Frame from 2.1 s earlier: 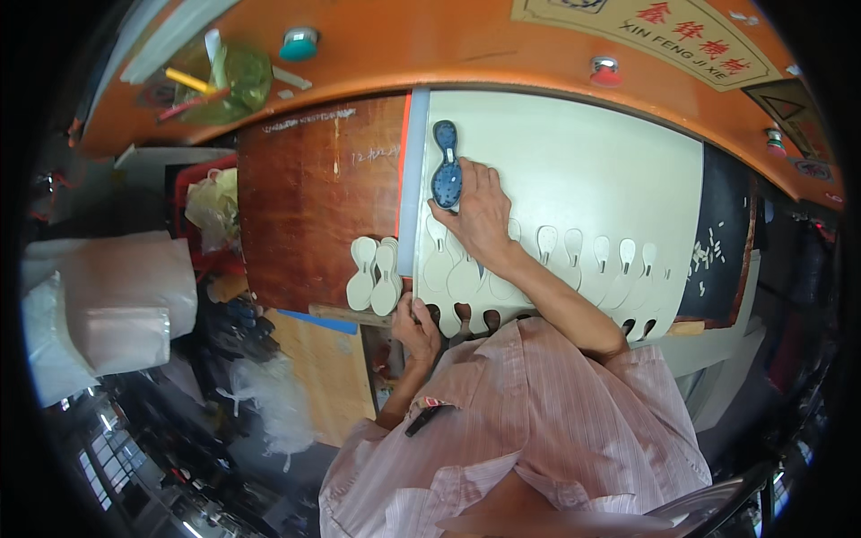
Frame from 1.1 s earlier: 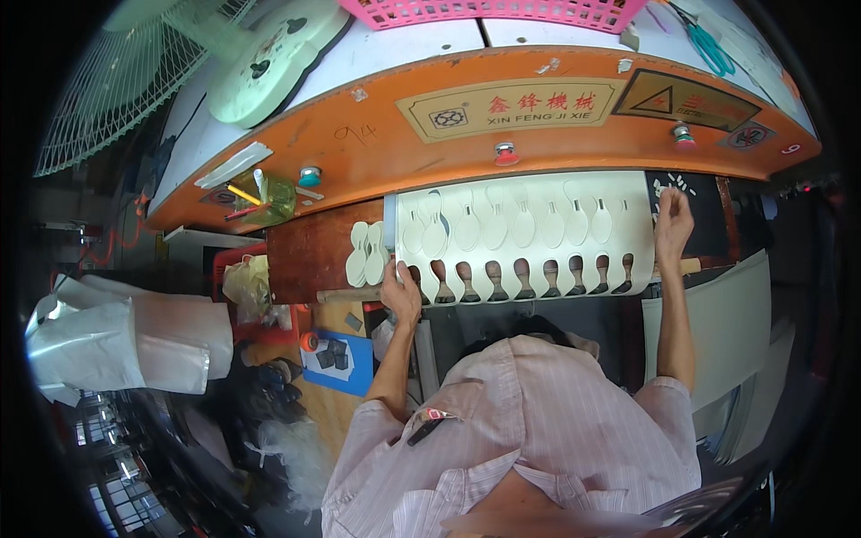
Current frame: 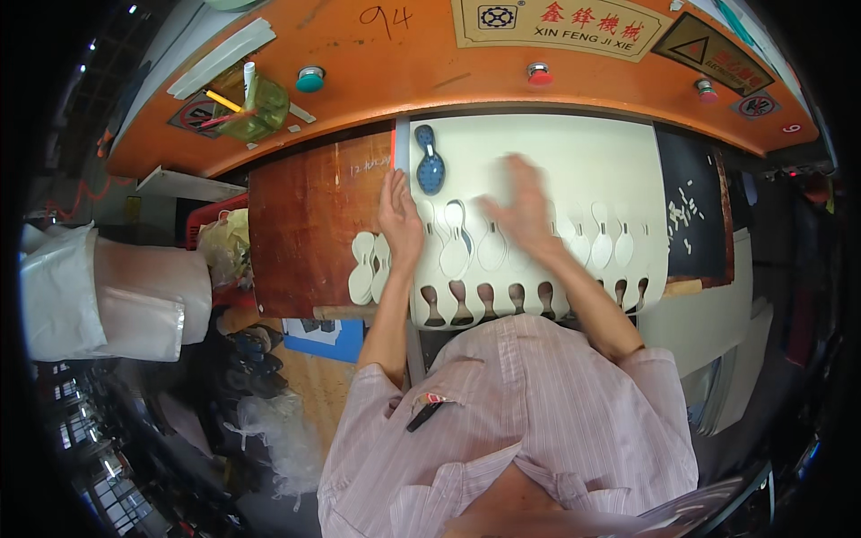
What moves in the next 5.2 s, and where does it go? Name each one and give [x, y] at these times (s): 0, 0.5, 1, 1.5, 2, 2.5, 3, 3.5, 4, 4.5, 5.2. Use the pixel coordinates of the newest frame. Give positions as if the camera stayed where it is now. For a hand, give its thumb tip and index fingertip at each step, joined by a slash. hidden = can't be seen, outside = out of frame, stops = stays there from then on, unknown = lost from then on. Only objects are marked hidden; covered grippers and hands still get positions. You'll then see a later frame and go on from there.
blue sole-shaped cutting die: [429, 160] [449, 153] [456, 151] [477, 149] [477, 149] [477, 149] [477, 149] [457, 140] [515, 133] [538, 153] [663, 233]
large white sheet with sole cutouts: [538, 215] [538, 215] [538, 215] [535, 206] [545, 195] stops
reddish-brown wooden sliding board: [320, 226] [320, 226] [320, 226] [318, 217] [298, 210] [296, 223] [312, 216] stops
white cut insole piece: hidden hidden hidden hidden hidden hidden hidden hidden [501, 166] [471, 164] [453, 169]
left hand: [407, 192]/[394, 168] [423, 203]/[421, 180] [416, 238]/[415, 222] [416, 278]/[401, 267] [406, 236]/[400, 225] [403, 228]/[400, 218] [414, 259]/[399, 241] [447, 169]/[435, 136] [452, 171]/[440, 144] [465, 170]/[458, 162] [596, 215]/[585, 200]
right hand: [485, 201]/[507, 160] [452, 170]/[458, 154] [451, 198]/[464, 157] [604, 164]/[605, 158] [740, 199]/[734, 195] [688, 263]/[684, 263] [681, 253]/[683, 256] [451, 193]/[467, 152] [524, 168]/[530, 153] [542, 169]/[527, 165] [623, 272]/[653, 246]

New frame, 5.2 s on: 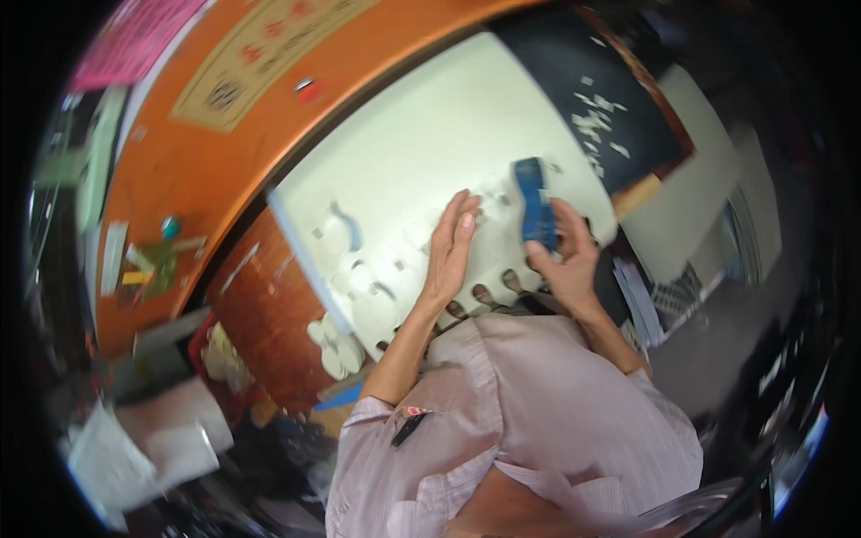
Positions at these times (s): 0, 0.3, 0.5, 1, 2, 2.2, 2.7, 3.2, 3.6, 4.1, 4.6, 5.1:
blue sole-shaped cutting die: [535, 211] [586, 220] [613, 230] [632, 234] [620, 220] [567, 201] [376, 200] [360, 205] [350, 164] stops
reddish-brown wooden sliding board: [266, 312] [266, 312] [266, 312] [266, 312] [266, 312] [266, 312] [266, 312] [266, 312] [262, 296] [242, 292] [242, 328] [250, 319]
left hand: [467, 215]/[462, 192] [550, 207]/[568, 205] [575, 216]/[588, 217] [596, 219]/[603, 223] [585, 207]/[597, 208] [530, 194]/[552, 189] [366, 338]/[355, 331] [389, 351]/[378, 347] [357, 309]/[351, 307] [323, 277]/[317, 270] [319, 272]/[312, 265] [337, 287]/[326, 277]
right hand: [527, 245]/[553, 200] [557, 248]/[583, 211] [587, 243]/[603, 219] [602, 245]/[615, 228] [596, 264]/[617, 225] [543, 249]/[565, 194] [401, 234]/[393, 190] [384, 235]/[376, 192] [374, 197]/[373, 156] [599, 38]/[598, 39] [606, 158]/[609, 155] [595, 166]/[599, 160]

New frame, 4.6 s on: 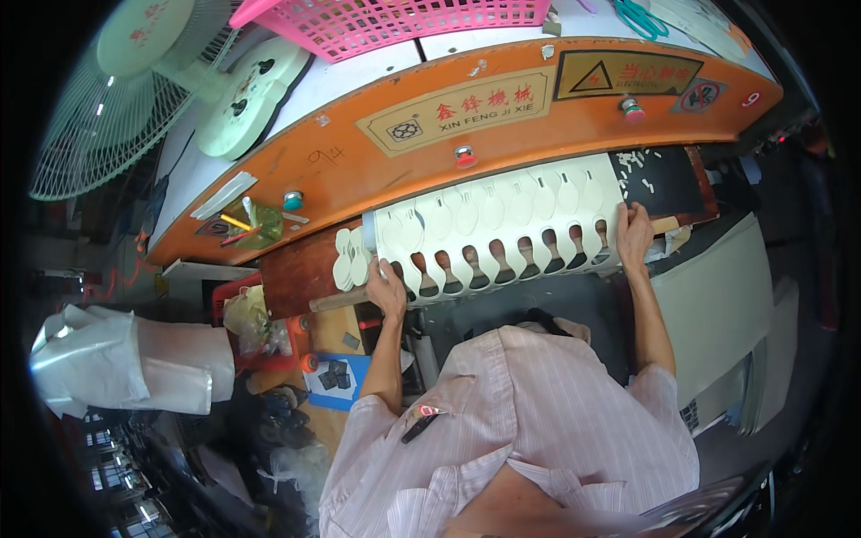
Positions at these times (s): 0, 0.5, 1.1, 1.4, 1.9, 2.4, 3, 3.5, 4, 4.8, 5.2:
blue sole-shaped cutting die: [432, 179] [432, 179] [433, 196] [437, 194] [451, 189] [456, 177] [456, 177] [456, 177] [456, 177] [463, 193] [490, 160]
reddish-brown wooden sliding board: [303, 272] [310, 275] [320, 285] [320, 285] [320, 285] [318, 277] [305, 265] [309, 264] [315, 271] [326, 254] [326, 254]
left hand: [383, 259]/[378, 257] [393, 276]/[385, 270] [425, 213]/[415, 194] [436, 228]/[423, 205] [420, 233]/[411, 217] [403, 311]/[392, 304] [385, 263]/[380, 260] [384, 260]/[378, 256] [399, 299]/[382, 289] [460, 228]/[442, 201] [464, 226]/[441, 201]
right hand: [625, 204]/[630, 206] [620, 216]/[625, 215] [438, 226]/[442, 195] [449, 216]/[455, 202] [461, 225]/[463, 192] [518, 167]/[525, 155] [644, 170]/[644, 168] [635, 220]/[636, 222] [631, 216]/[635, 214] [470, 226]/[472, 194] [500, 187]/[504, 166]

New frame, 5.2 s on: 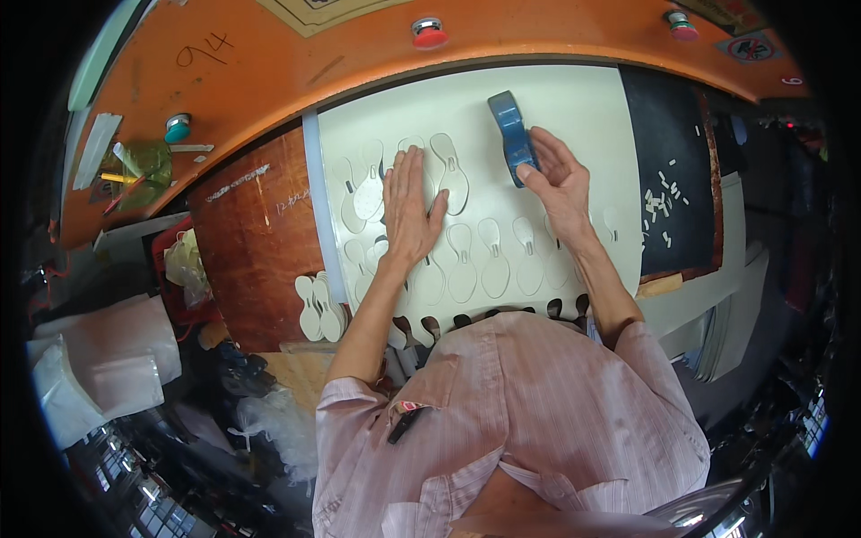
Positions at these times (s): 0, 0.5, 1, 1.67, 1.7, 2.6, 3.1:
blue sole-shaped cutting die: [513, 139] [490, 158] [503, 137] [503, 137] [503, 137] [503, 137] [494, 171]
large white sheet with sole cutouts: [484, 192] [484, 192] [489, 179] [513, 165] [512, 168] [496, 189] [496, 189]
reddish-brown wooden sliding board: [256, 239] [256, 239] [248, 230] [224, 256] [224, 255] [248, 247] [248, 247]
left hand: [443, 194]/[417, 151] [360, 264]/[353, 248] [344, 266]/[335, 255] [326, 214]/[324, 202] [327, 214]/[325, 203] [412, 247]/[378, 222] [471, 191]/[455, 144]
right hand: [513, 176]/[524, 133] [480, 193]/[498, 148] [661, 164]/[658, 159] [674, 231]/[676, 225] [672, 232]/[673, 225] [590, 213]/[624, 187] [489, 210]/[505, 161]

